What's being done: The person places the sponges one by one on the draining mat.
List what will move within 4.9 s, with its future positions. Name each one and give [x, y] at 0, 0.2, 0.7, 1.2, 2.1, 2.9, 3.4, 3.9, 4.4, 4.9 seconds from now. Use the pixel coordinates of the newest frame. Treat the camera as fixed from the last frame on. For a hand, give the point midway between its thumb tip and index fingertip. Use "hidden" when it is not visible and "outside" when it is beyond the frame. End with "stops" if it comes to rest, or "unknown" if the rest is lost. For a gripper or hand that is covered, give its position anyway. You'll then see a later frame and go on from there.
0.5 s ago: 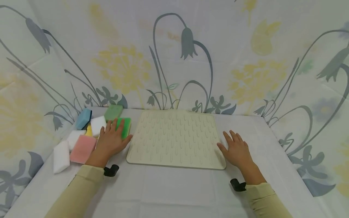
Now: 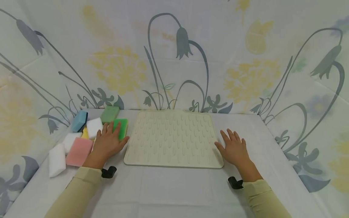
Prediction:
green and yellow scouring sponge: [121, 128] [121, 128] [121, 128] [120, 128] [127, 125] [142, 124] [152, 124] [160, 124] [168, 123] [179, 123]
left hand: [125, 129] [125, 130] [125, 130] [125, 130] [132, 129] [147, 127] [158, 127] [166, 127] [174, 126] [184, 126]
right hand: [220, 137] [219, 137] [220, 139] [222, 145] [220, 147] stops

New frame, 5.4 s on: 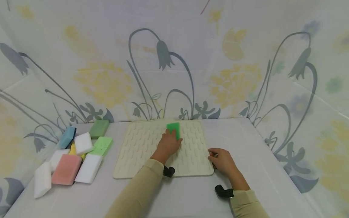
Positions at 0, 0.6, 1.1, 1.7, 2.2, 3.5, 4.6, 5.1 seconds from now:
green and yellow scouring sponge: [173, 131] [181, 130] [186, 130] [188, 131] [190, 130] [193, 132] stops
left hand: [180, 134] [187, 134] [193, 133] [195, 133] [197, 133] [198, 135] [183, 140] [170, 141]

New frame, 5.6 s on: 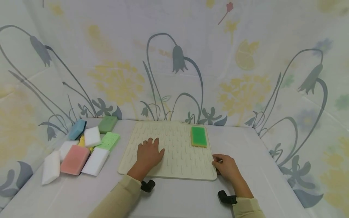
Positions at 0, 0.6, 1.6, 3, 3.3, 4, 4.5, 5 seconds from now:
white rectangular sponge: [96, 162] [96, 162] hidden [99, 159] [106, 158] [123, 152] [139, 151] [154, 151]
left hand: [162, 144] [144, 145] [114, 150] [104, 159] [110, 156] [128, 151] [144, 150] [159, 150]

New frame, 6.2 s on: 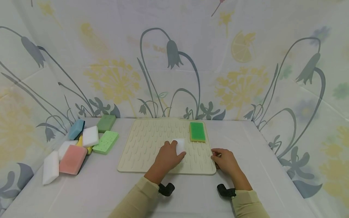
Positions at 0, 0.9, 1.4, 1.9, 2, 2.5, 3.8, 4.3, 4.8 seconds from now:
white rectangular sponge: [178, 149] [194, 151] [198, 152] [200, 153] stops
left hand: [182, 148] [197, 151] [202, 152] [204, 153] [205, 153] [205, 152] [177, 148] [162, 145] [149, 141]

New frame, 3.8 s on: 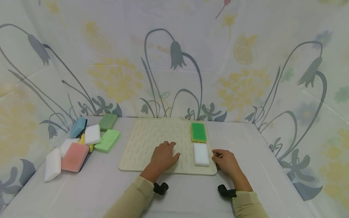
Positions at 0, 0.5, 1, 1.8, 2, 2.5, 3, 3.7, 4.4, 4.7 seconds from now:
left hand: [178, 148] [163, 144] [151, 141] [132, 135] [126, 134] [113, 131] [105, 131] [103, 133] [106, 134] [108, 133]

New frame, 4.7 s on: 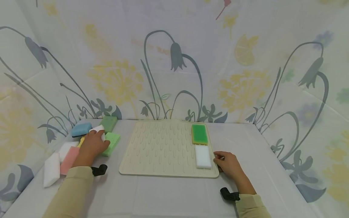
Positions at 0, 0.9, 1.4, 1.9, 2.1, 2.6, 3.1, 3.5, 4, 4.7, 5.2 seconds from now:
white rectangular sponge: [97, 133] [114, 130] [127, 128] [142, 128] [146, 128] [155, 130] [162, 130] [167, 130] [174, 130] [180, 130] [183, 130]
left hand: [108, 136] [124, 133] [137, 133] [150, 133] [154, 134] [163, 135] [170, 136] [175, 136] [181, 135] [188, 135] [190, 136]

